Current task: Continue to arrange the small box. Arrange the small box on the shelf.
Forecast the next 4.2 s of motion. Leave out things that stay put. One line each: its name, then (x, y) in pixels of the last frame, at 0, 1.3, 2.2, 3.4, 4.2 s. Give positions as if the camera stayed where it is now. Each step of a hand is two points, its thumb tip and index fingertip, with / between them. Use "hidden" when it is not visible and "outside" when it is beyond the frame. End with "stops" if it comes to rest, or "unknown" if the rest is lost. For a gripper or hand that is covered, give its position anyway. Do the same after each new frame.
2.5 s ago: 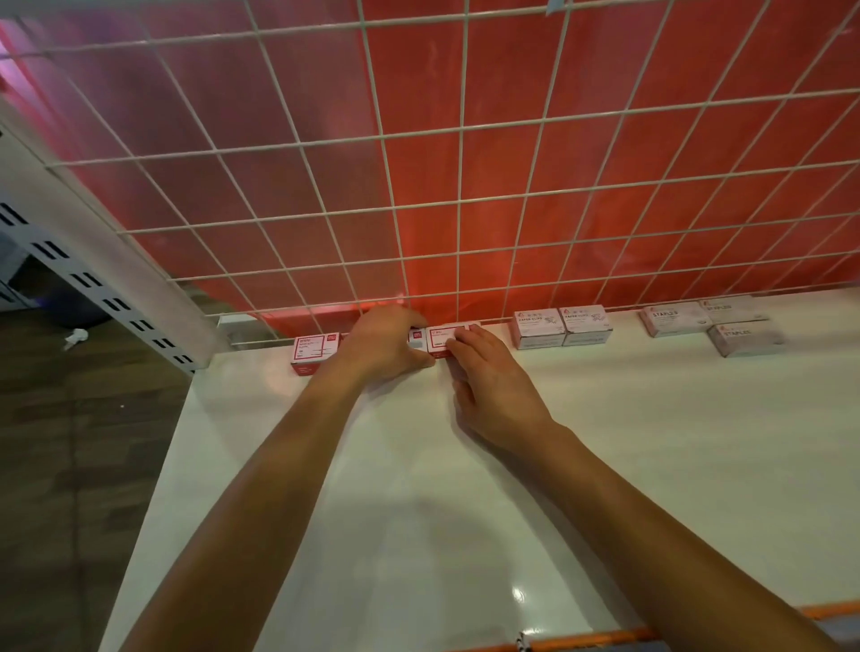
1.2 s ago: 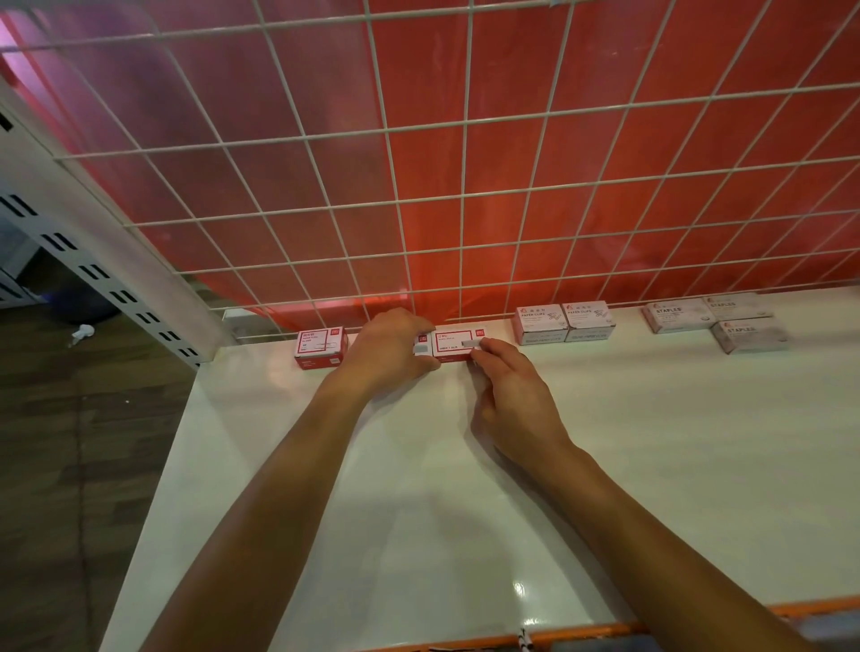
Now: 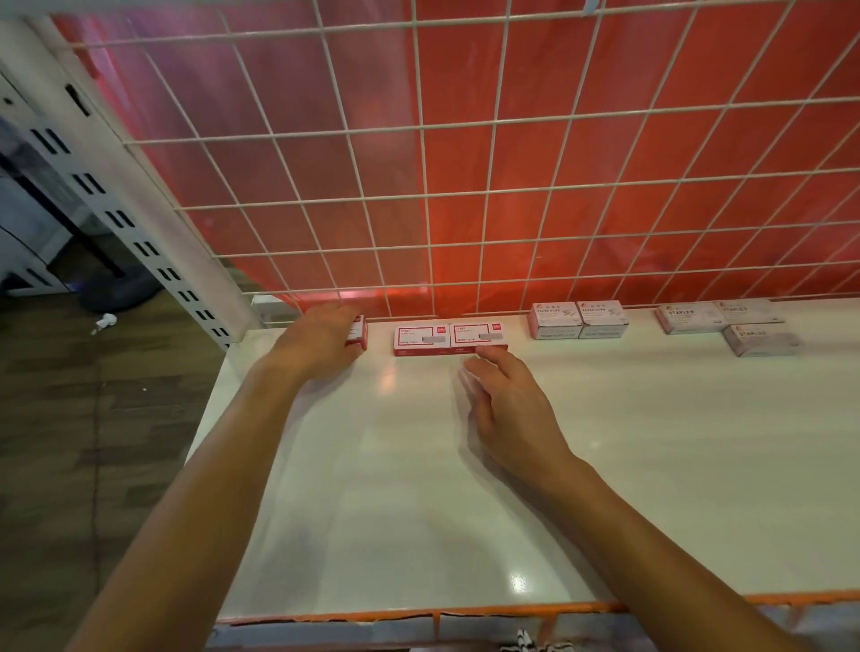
small red box with white label: (352, 331) (329, 334) stops
left hand: (361, 343)/(361, 323) (574, 392)/(567, 341) outside outside (858, 416)/(835, 360)
right hand: (474, 387)/(466, 357) (576, 406)/(574, 371) outside outside outside

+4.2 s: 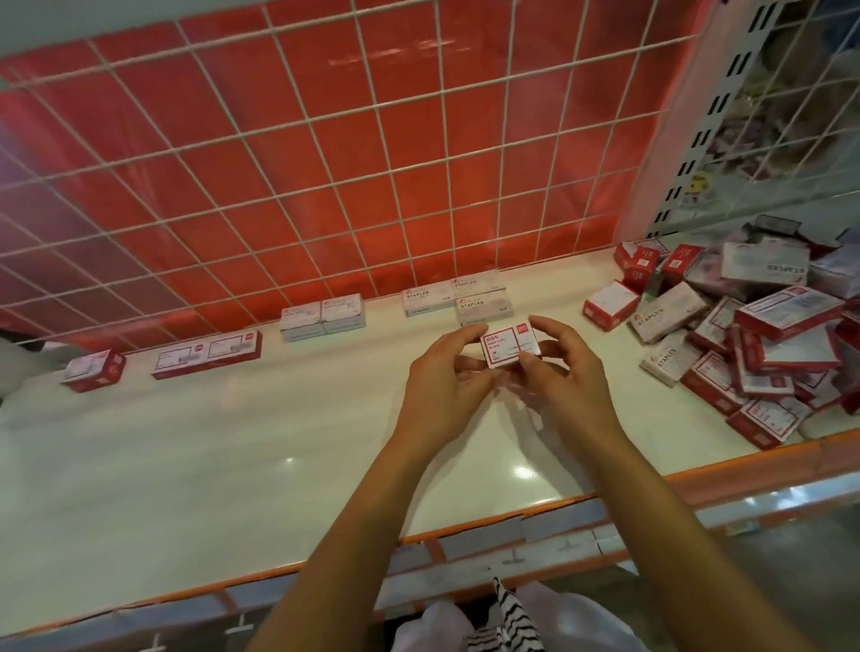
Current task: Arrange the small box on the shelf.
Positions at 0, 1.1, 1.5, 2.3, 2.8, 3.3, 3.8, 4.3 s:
small red box with white label: (93, 371) (93, 371) (93, 371) (93, 371) (88, 371) (93, 376) (99, 387) (103, 385)
small red box with white label: (509, 345) (369, 416) (284, 441) (54, 431) (47, 393) (54, 386) (60, 394) (66, 390)
left hand: (500, 369)/(487, 322) (388, 433)/(370, 381) (305, 455)/(292, 404) (68, 443)/(66, 401) (57, 400)/(68, 383) (76, 400)/(90, 367) (86, 408)/(92, 384) (90, 403)/(99, 379)
right hand: (521, 349)/(529, 314) (383, 431)/(385, 379) (296, 453)/(302, 393) (114, 441)/(122, 397) (67, 410)/(66, 364) (79, 407)/(78, 378) (80, 419)/(84, 392) (89, 418)/(91, 392)

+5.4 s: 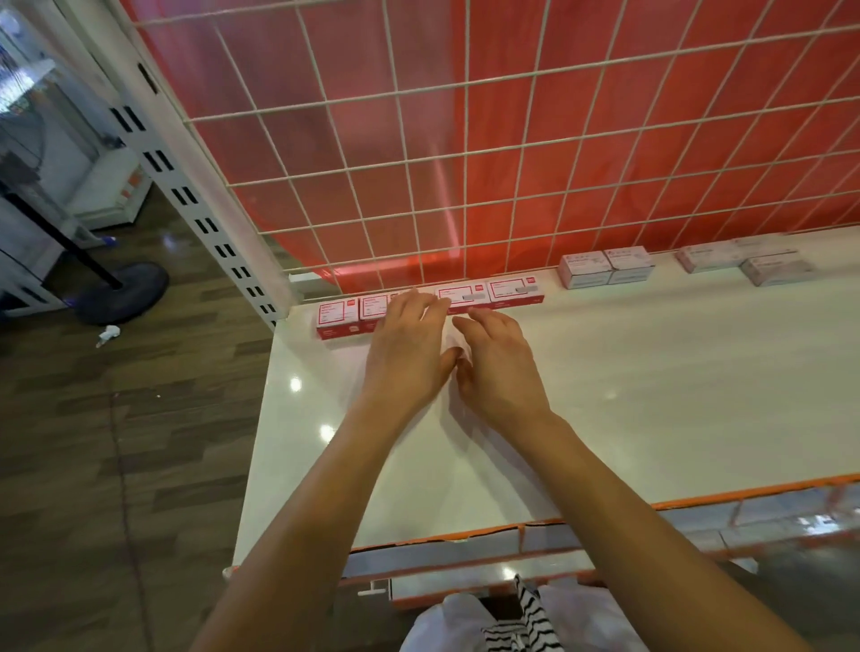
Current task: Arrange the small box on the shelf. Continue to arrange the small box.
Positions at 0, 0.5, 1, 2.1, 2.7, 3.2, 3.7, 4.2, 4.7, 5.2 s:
white staples box: outside outside outside outside (858, 338) (841, 334) (847, 328) (831, 336) (831, 327) (850, 335)
left hand: (456, 345)/(443, 297) (620, 325)/(618, 279) (777, 327)/(773, 288) outside/(853, 313) outside/(824, 321) (801, 345)/(802, 319) (810, 344)/(802, 314) (817, 351)/(792, 307) outside/(830, 307) (832, 340)/(798, 298)
right hand: (459, 350)/(456, 314) (615, 339)/(620, 297) (793, 335)/(785, 297) outside outside outside outside outside/(852, 314) outside/(825, 306) outside

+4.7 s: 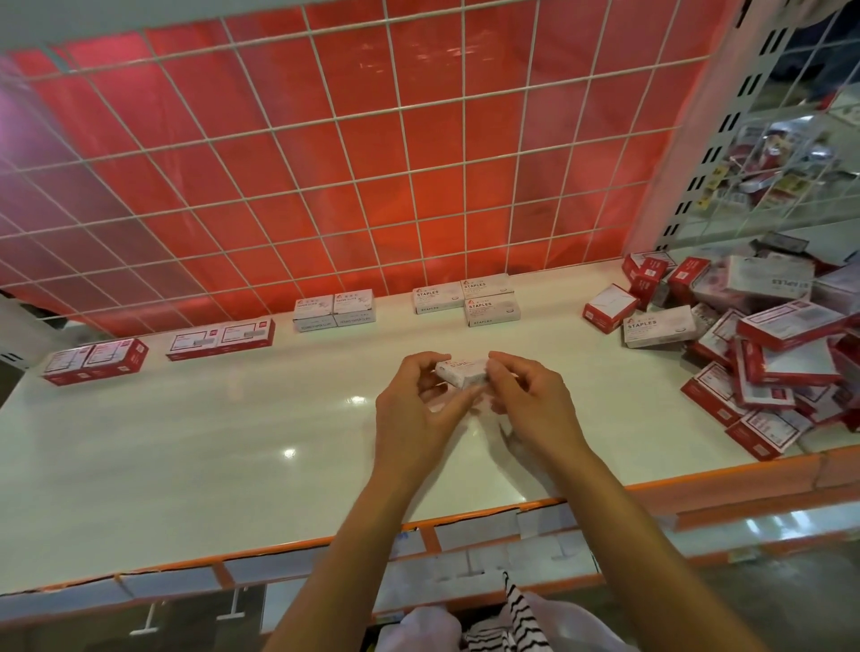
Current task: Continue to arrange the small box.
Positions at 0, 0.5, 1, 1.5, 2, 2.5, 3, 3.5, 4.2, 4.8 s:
white staples box: (464, 372) (470, 381) (478, 372) (468, 363) (457, 362) (466, 359) (478, 374) (457, 382) (442, 339) (443, 318)
left hand: (480, 386)/(450, 355) (464, 385)/(438, 345) (463, 396)/(447, 351) (449, 379)/(442, 351) (419, 358)/(441, 357) (441, 373)/(446, 355) (468, 404)/(461, 381) (447, 400)/(439, 366) (427, 351)/(427, 330) (427, 331)/(427, 312)
right hand: (492, 361)/(487, 350) (483, 379)/(472, 366) (484, 383)/(476, 350) (484, 373)/(494, 337) (489, 361)/(481, 347) (492, 363)/(486, 331) (473, 390)/(456, 352) (479, 393)/(469, 350) (489, 389)/(489, 356) (484, 382)/(482, 352)

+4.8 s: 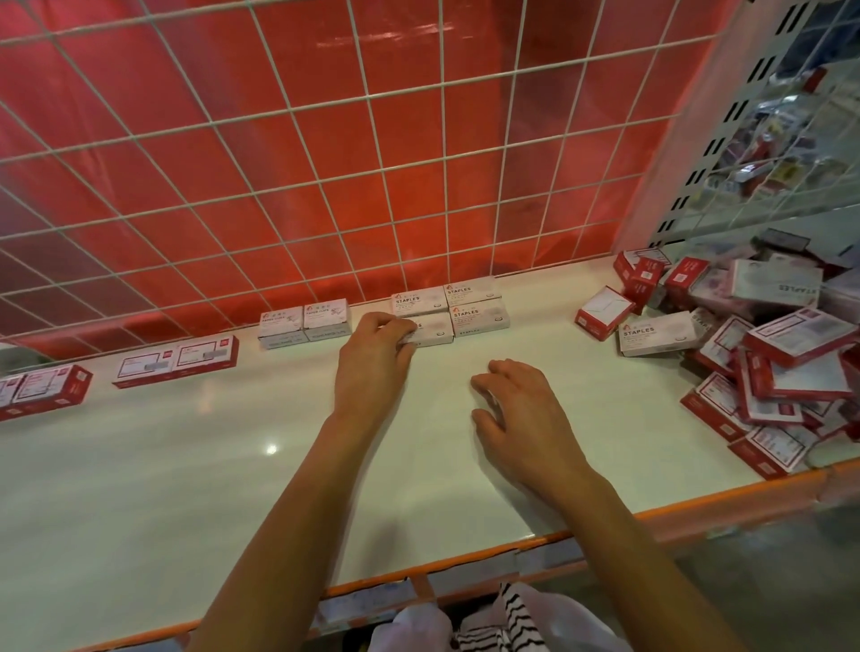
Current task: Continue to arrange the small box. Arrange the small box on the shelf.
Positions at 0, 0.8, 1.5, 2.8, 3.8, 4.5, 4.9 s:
white staples box: (657, 333) (657, 333) (673, 331) (440, 418) (444, 400) (443, 399) (421, 411)
left hand: (409, 344)/(408, 323) (415, 340)/(407, 319) (539, 382)/(528, 347) (427, 417)/(428, 386) (420, 388)/(450, 392) (404, 388)/(435, 390) (472, 434)/(447, 383)
right hand: (474, 402)/(471, 367) (476, 406)/(473, 374) (597, 351)/(596, 328) (473, 431)/(449, 377) (461, 409)/(453, 364) (456, 411)/(459, 360) (418, 459)/(433, 381)

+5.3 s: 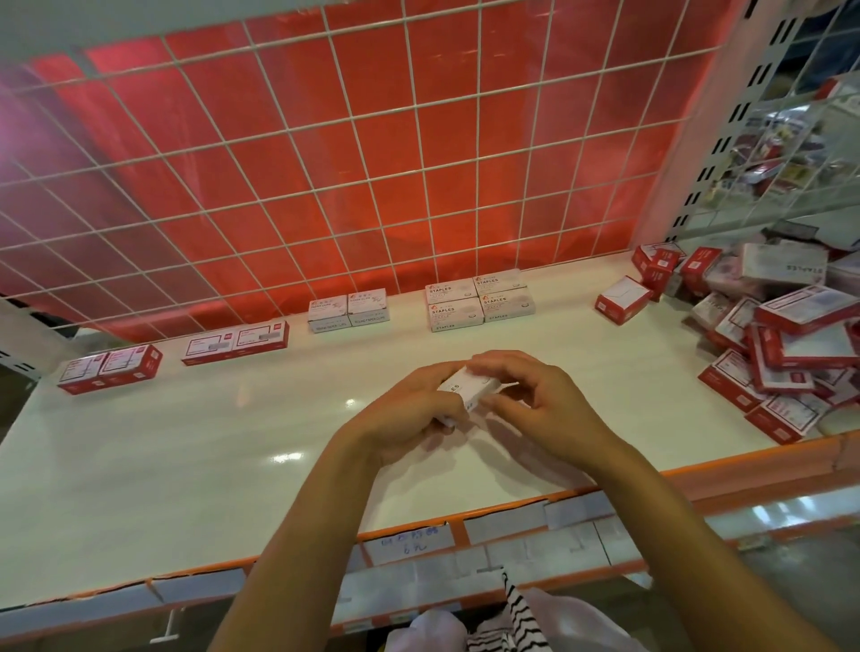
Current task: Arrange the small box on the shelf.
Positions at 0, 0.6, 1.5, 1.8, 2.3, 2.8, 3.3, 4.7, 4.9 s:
white staples box: (469, 389) (487, 368) (514, 331) stops
small red box with white label: (622, 300) (622, 300) (622, 300) (622, 300) (622, 300) hidden hidden (430, 381) (400, 384)
left hand: (465, 421)/(490, 378) (476, 386)/(460, 349) (486, 364)/(475, 335) (486, 359)/(475, 333) (487, 358)/(476, 332) (488, 361)/(474, 336) (501, 377)/(491, 349) (424, 402)/(416, 366) (392, 400)/(386, 367)
right hand: (484, 394)/(466, 357) (504, 377)/(493, 334) (530, 334)/(527, 311) (529, 331)/(528, 311) (527, 333)/(528, 314) (594, 309)/(595, 280) (583, 344)/(581, 337) (461, 392)/(432, 348) (415, 396)/(401, 346)

